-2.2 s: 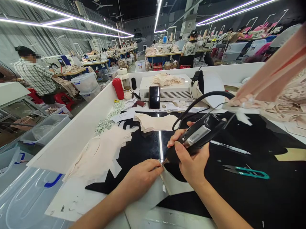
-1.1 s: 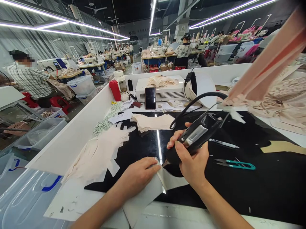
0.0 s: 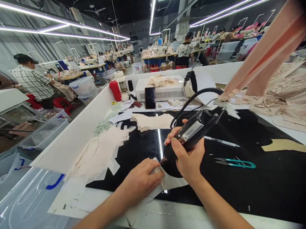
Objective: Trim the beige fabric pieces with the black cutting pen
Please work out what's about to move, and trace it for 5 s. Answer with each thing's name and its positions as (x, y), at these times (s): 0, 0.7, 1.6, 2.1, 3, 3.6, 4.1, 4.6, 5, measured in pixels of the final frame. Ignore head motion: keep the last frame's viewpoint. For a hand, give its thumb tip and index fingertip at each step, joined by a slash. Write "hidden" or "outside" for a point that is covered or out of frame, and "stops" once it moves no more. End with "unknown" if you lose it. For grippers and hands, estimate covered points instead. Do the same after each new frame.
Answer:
black cutting pen: (192, 132) (188, 132) (191, 132) (205, 140) (198, 143) (205, 146) (234, 153) (236, 153) (219, 149)
beige fabric piece: (157, 187) (152, 189) (152, 189) (157, 186) (155, 186) (156, 184) (150, 177) stops
left hand: (162, 179)/(165, 175) (155, 172)/(160, 168) (155, 172)/(159, 168) (162, 181)/(165, 178) (161, 182)/(165, 177) (159, 183)/(165, 180) (169, 189)/(173, 184) stops
right hand: (169, 137)/(183, 127) (165, 138)/(179, 126) (167, 138)/(180, 129) (178, 145)/(193, 130) (171, 148)/(184, 135) (177, 150)/(191, 136) (197, 156)/(213, 140) (197, 156)/(213, 140) (188, 152)/(202, 138)

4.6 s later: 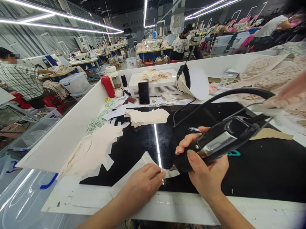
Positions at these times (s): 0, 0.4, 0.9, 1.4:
black cutting pen: (220, 142) (205, 140) (198, 139) (201, 139)
right hand: (185, 147)/(200, 131) (177, 144)/(190, 130) (172, 143)/(186, 130) (172, 144)/(187, 128)

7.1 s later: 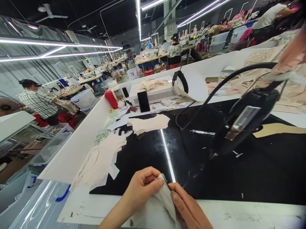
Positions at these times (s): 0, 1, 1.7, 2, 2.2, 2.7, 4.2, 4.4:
left hand: (167, 180)/(162, 184) (169, 182)/(164, 186) (166, 178)/(161, 183) (167, 179)/(162, 184) (168, 179)/(162, 185) (168, 180)/(163, 186) (168, 186)/(163, 191) (167, 188)/(160, 193)

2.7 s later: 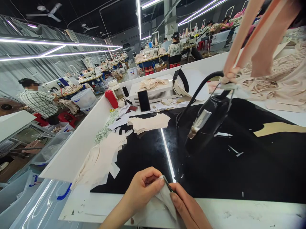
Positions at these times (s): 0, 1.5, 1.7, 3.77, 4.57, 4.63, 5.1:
beige fabric piece: (158, 207) (157, 208) (156, 209) (141, 170) (152, 123) (151, 124) (147, 126)
left hand: (167, 179)/(162, 184) (167, 184)/(163, 189) (166, 186)/(160, 191) (143, 158)/(154, 162) (140, 120)/(139, 120) (141, 122)/(140, 122) (128, 128)/(127, 128)
right hand: (170, 191)/(164, 196) (169, 189)/(167, 201) (177, 187)/(170, 193) unknown

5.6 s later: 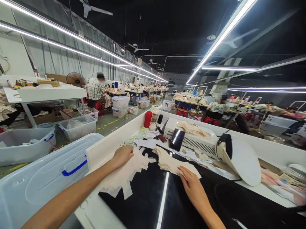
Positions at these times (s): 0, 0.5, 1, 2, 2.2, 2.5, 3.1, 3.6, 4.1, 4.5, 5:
beige fabric piece: hidden hidden hidden (124, 168) (126, 168) (129, 167) (159, 213) (159, 213) (175, 212) (164, 210) (164, 212)
left hand: (136, 154)/(134, 150) (163, 159)/(160, 157) unknown
right hand: (181, 174)/(177, 168) (186, 169)/(182, 165) (190, 173)/(187, 169) (183, 198)/(178, 191) (181, 203)/(175, 196) (175, 201)/(170, 190) (165, 212)/(159, 208) (158, 227)/outside (176, 212)/(169, 213) (199, 214)/(184, 200) outside/(183, 214)

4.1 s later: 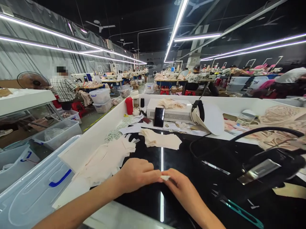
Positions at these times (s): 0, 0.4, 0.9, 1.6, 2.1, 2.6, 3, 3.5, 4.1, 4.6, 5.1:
black cutting pen: (264, 172) (264, 172) (264, 172) (258, 165) (232, 186) (221, 186) (217, 187) (217, 187) (213, 187) stops
beige fabric piece: (162, 178) (155, 180) (154, 181) (159, 183) stops
left hand: (161, 181)/(156, 179) (166, 207)/(163, 195) (161, 205)/(165, 195) (172, 210)/(171, 204) (180, 209)/(173, 212) (181, 209)/(174, 212) (180, 205)/(177, 205) (175, 202)/(177, 210) (175, 213)/(178, 210) stops
right hand: (163, 177)/(158, 181) (182, 171)/(170, 165) (186, 185)/(169, 176) (226, 170)/(249, 161) (208, 190)/(221, 172) (203, 189)/(214, 177) (200, 190)/(210, 179) (200, 189)/(211, 178) (199, 189)/(211, 177) (199, 187)/(211, 177) (201, 186)/(215, 175)

